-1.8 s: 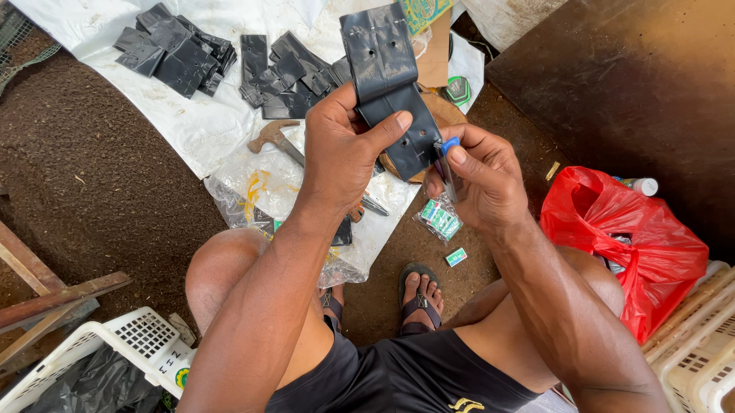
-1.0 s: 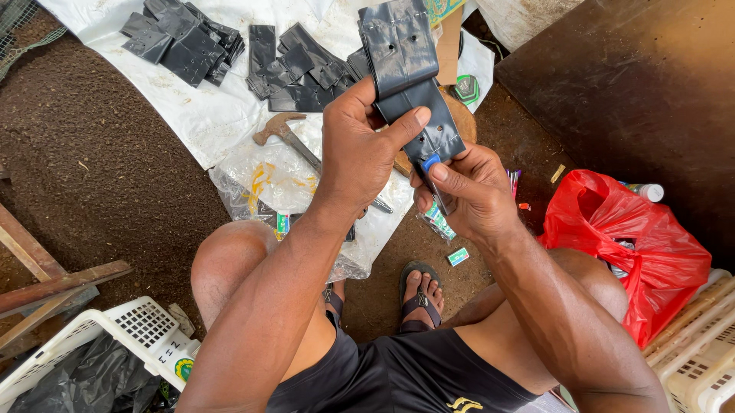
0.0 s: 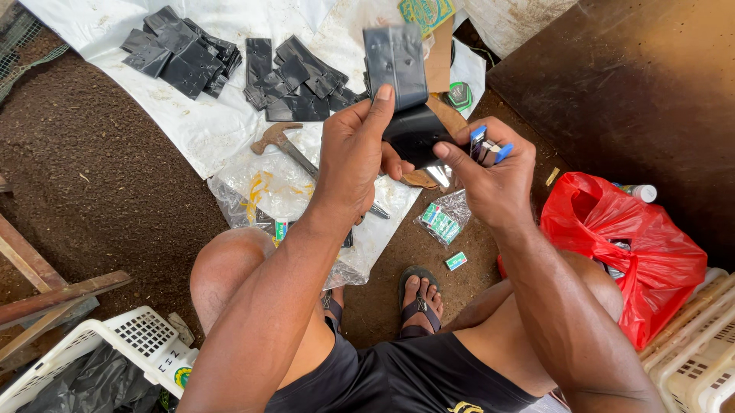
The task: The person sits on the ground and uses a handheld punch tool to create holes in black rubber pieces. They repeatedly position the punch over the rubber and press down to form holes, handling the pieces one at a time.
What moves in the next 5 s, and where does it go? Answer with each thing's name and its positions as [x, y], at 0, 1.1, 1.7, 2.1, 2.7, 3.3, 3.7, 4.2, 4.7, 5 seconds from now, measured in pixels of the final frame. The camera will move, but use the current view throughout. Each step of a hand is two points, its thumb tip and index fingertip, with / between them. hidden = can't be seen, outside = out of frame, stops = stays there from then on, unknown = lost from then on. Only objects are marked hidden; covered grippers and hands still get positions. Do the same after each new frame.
stack of black perforated plastic pieces: [404, 108] [370, 88] [385, 100] [390, 103] [391, 103] [393, 105] [386, 98] [397, 100] stops
small metal stapler-like punch with blue tips: [488, 150] [439, 173] [433, 179] [435, 180] [447, 176] [446, 171] [439, 182] [427, 188] [424, 189] [475, 158]
left hand: [385, 92]/[411, 118] [393, 109]/[385, 82] [406, 121]/[400, 99] [410, 124]/[404, 100] [413, 127]/[406, 104] [415, 130]/[409, 103] [410, 120]/[400, 96] [416, 125]/[409, 101] [414, 126]/[408, 105] [400, 126]/[414, 109]
right hand: [439, 148]/[454, 144] [447, 150]/[428, 147] [435, 166]/[419, 160] [435, 165]/[420, 158] [449, 157]/[434, 154] [448, 153]/[438, 151] [447, 165]/[424, 160] [427, 175]/[412, 166] [422, 173]/[412, 168] [451, 170]/[433, 128]

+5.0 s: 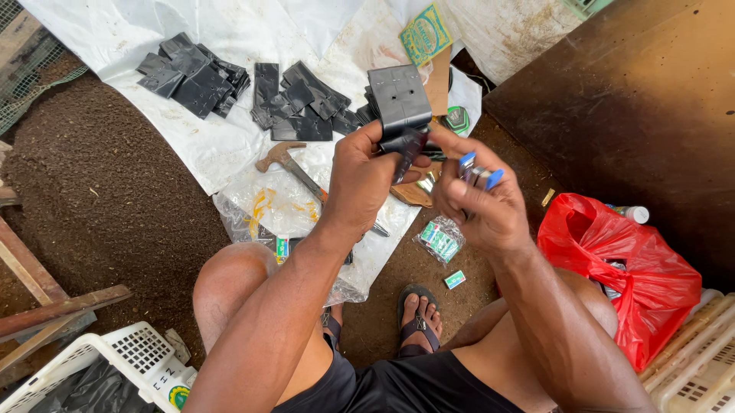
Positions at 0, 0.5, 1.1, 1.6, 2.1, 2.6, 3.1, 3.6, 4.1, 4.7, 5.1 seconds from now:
stack of black perforated plastic pieces: [405, 124] [426, 139] [417, 133] [417, 133] [394, 118] [379, 108] [391, 113] [401, 121] stops
small metal stapler-like punch with blue tips: [478, 178] [491, 177] [488, 168] [501, 168] [473, 178] [438, 195] [437, 196] [441, 193] [439, 192] [451, 186] [452, 186]
left hand: [406, 146]/[420, 130] [402, 149]/[432, 149] [409, 128]/[425, 139] [421, 140]/[428, 134] [415, 144]/[409, 114] [404, 131]/[394, 100] [411, 139]/[404, 109] [420, 147]/[415, 120] stops
right hand: [456, 188]/[438, 148] [454, 169]/[461, 162] [438, 170]/[457, 163] [457, 157]/[461, 162] [450, 176]/[442, 170] [446, 181]/[428, 168] [447, 181]/[427, 172] [444, 177]/[428, 172] [441, 174]/[432, 173] [457, 166]/[442, 163] [455, 168]/[443, 164]

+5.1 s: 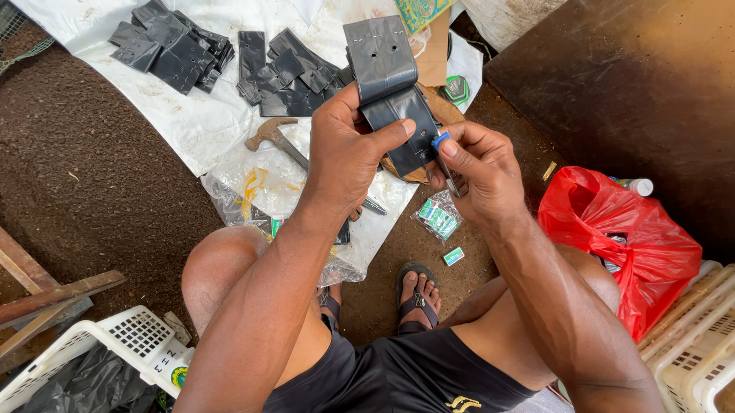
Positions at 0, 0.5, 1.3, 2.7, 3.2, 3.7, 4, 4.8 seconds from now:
stack of black perforated plastic pieces: [389, 95] [383, 90] [388, 95] [403, 104] [405, 104] [373, 82] [366, 78] [384, 93]
small metal stapler-like punch with blue tips: [446, 164] [433, 175] [429, 182] [493, 140] [496, 138] [457, 149] [428, 170] [431, 170]
left hand: [410, 125]/[404, 94] [405, 118]/[397, 88] [407, 124]/[403, 100] [395, 99]/[409, 102] [399, 100]/[412, 101] [399, 110]/[388, 75] [395, 108]/[382, 70] [411, 122]/[399, 92]
right hand: [449, 144]/[436, 141] [443, 157]/[421, 152] [426, 168]/[410, 147] [449, 137]/[453, 134] [457, 131]/[455, 139] [471, 136]/[440, 125] [443, 147]/[419, 145] [437, 148]/[419, 147]

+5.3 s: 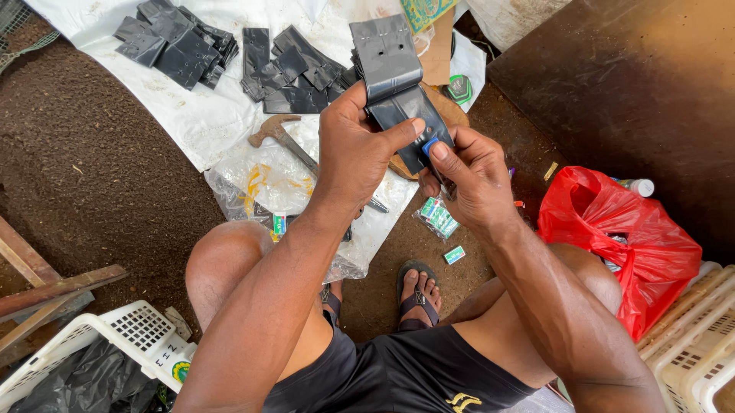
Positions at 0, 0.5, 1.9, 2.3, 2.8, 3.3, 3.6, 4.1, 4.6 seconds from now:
stack of black perforated plastic pieces: [395, 94] [390, 93] [390, 91] [394, 96] [393, 96] [417, 106] [410, 104] [418, 109] [394, 91]
small metal stapler-like punch with blue tips: [436, 168] [460, 160] [429, 175] [428, 174] [428, 173] [518, 138] [489, 138] [510, 135] [496, 140]
left hand: [420, 122]/[410, 93] [416, 122]/[405, 86] [417, 120]/[406, 87] [418, 123]/[410, 90] [418, 124]/[410, 94] [420, 121]/[429, 121] [393, 93]/[411, 118] [398, 97]/[420, 119] [418, 120]/[409, 89]
right hand: [440, 147]/[429, 150] [471, 135]/[444, 134] [439, 155]/[419, 154] [429, 156]/[416, 153] [434, 158]/[420, 155] [466, 136]/[469, 107] [437, 142]/[452, 135] [467, 124]/[464, 138] [453, 139]/[454, 138]

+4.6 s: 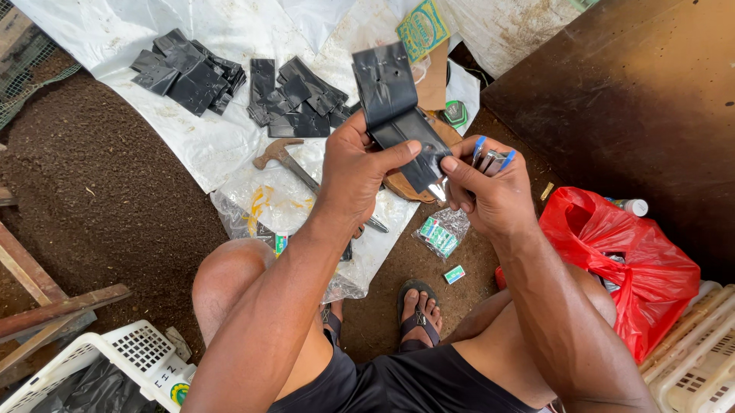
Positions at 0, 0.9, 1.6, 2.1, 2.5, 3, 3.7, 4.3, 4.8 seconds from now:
stack of black perforated plastic pieces: [394, 117] [391, 111] [394, 116] [394, 119] [391, 118] [396, 119] [396, 114] [393, 117] [419, 136]
small metal stapler-like punch with blue tips: [490, 162] [439, 190] [440, 187] [440, 185] [451, 179] [451, 179] [436, 193] [438, 192] [510, 158]
left hand: [417, 143]/[407, 115] [414, 149]/[402, 106] [419, 151]/[408, 112] [418, 153]/[408, 117] [413, 150]/[405, 115] [418, 156]/[409, 117] [421, 148]/[411, 111] [418, 146]/[408, 113] [424, 153]/[431, 146]
right hand: [450, 161]/[450, 159] [447, 171]/[426, 161] [444, 169]/[431, 163] [439, 167]/[430, 164] [457, 159]/[440, 155] [455, 159]/[443, 159] [440, 177]/[425, 169] [437, 178]/[425, 165] [473, 152]/[472, 126]

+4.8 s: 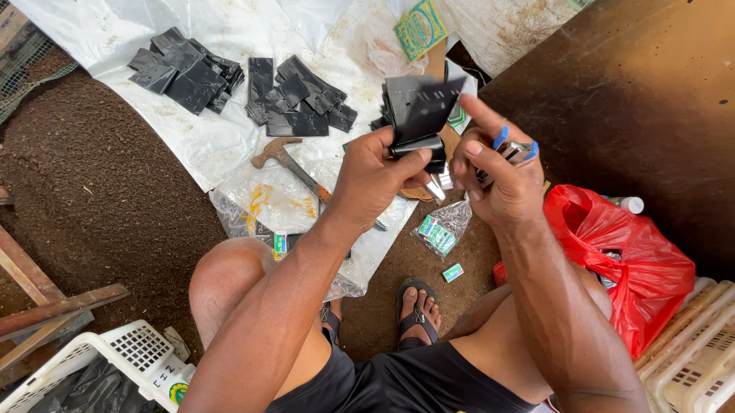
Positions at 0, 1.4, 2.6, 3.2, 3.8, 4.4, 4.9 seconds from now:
stack of black perforated plastic pieces: [417, 133] [390, 109] [392, 109] [392, 114] [389, 113] [386, 107] [394, 110]
small metal stapler-like punch with blue tips: [508, 155] [479, 157] [434, 183] [434, 182] [446, 178] [439, 186] [430, 192]
left hand: [422, 150]/[429, 143] [410, 135]/[405, 110] [414, 140]/[407, 116] [414, 142]/[407, 118] [412, 145]/[403, 114] [411, 137]/[401, 106] [416, 141]/[407, 111]
right hand: [470, 149]/[470, 123] [447, 157]/[439, 153] [440, 161]/[425, 164] [440, 157]/[426, 161] [452, 152]/[436, 153] [450, 162]/[428, 162] [430, 172]/[417, 168]

